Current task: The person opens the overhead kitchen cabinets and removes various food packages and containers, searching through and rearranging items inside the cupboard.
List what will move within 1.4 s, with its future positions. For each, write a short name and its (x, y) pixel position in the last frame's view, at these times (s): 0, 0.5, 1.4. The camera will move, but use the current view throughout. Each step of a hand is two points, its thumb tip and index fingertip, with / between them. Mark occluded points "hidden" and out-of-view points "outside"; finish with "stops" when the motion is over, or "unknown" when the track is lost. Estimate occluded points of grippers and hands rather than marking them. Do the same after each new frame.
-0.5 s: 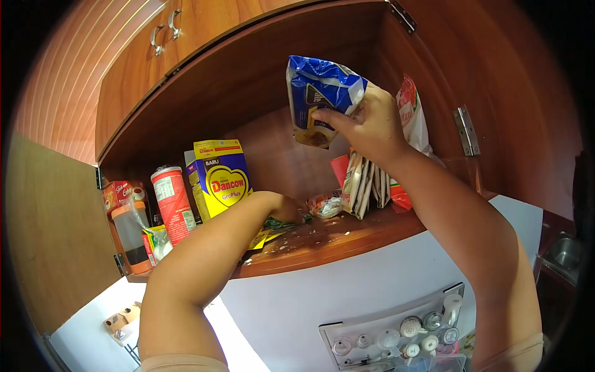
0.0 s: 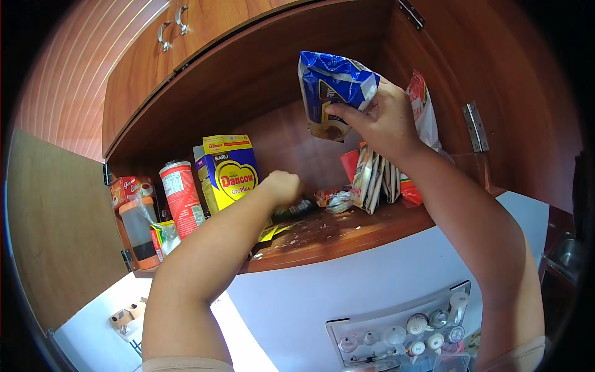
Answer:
green and red food packet: (293, 209) (309, 175) (324, 191)
left hand: (295, 201)/(301, 195) (296, 169)/(301, 165) (300, 199)/(305, 197)
right hand: (333, 109)/(339, 88) (333, 108)/(342, 89) (327, 120)/(335, 93)

